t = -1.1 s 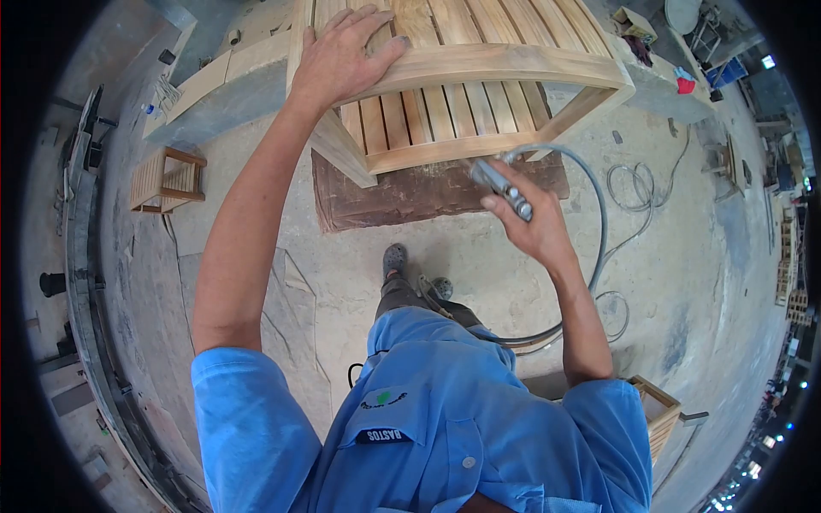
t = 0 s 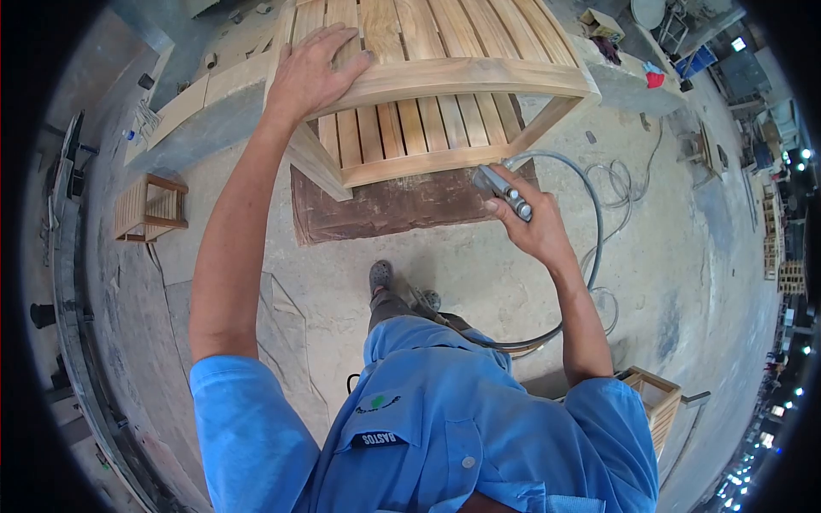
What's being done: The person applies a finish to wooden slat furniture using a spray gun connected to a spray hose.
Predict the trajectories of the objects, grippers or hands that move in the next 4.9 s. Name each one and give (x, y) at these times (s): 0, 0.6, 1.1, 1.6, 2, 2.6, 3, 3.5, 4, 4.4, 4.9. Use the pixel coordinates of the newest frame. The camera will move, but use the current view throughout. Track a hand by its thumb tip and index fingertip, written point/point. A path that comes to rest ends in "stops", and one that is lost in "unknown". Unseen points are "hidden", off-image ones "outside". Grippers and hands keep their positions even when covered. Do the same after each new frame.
wooden slat bench with lower shelf: (423, 87) (427, 86) (429, 84) (423, 79) (424, 78) (434, 74) (426, 79) (427, 85) (428, 84) (420, 84) (420, 81)
metal spray gun: (503, 191) (527, 202) (533, 192) (492, 196) (459, 198) (636, 267) (570, 201) (549, 166) (548, 194) (528, 204) (528, 142)
gray spray hose: (599, 241) (613, 253) (619, 253) (594, 256) (579, 255) (704, 349) (658, 248) (645, 214) (645, 245) (625, 250) (617, 222)
left hand: (363, 60)/(348, 29) (364, 59)/(349, 29) (364, 58)/(349, 30) (367, 58)/(349, 31) (356, 57)/(347, 32) (334, 47)/(334, 26) (336, 53)/(328, 30) (337, 46)/(325, 26) (339, 49)/(325, 28) (335, 51)/(323, 30) (343, 52)/(330, 34)
right hand: (485, 199)/(495, 161) (507, 205)/(519, 173) (516, 198)/(529, 165) (474, 208)/(485, 172) (442, 214)/(452, 174) (622, 284)/(635, 242) (556, 219)/(562, 178) (532, 181)/(541, 141) (529, 208)/(538, 172) (508, 217)/(517, 179) (509, 146)/(521, 119)

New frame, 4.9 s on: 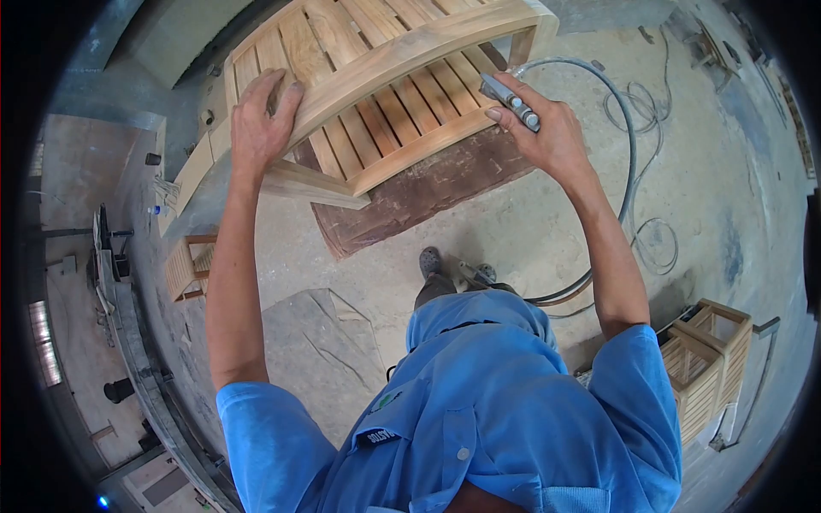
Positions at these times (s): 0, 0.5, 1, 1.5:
wooden slat bench with lower shelf: (382, 80) (391, 78) (382, 58) (361, 28)
metal spray gun: (509, 101) (445, 144) (451, 133) (383, 85)
gray spray hose: (632, 160) (565, 162) (567, 142) (510, 71)
left hand: (295, 86)/(278, 73) (322, 104)/(305, 61) (293, 38)/(280, 18) outside
right hand: (490, 113)/(495, 80) (431, 161)/(429, 121) (439, 158)/(436, 114) (380, 108)/(375, 64)

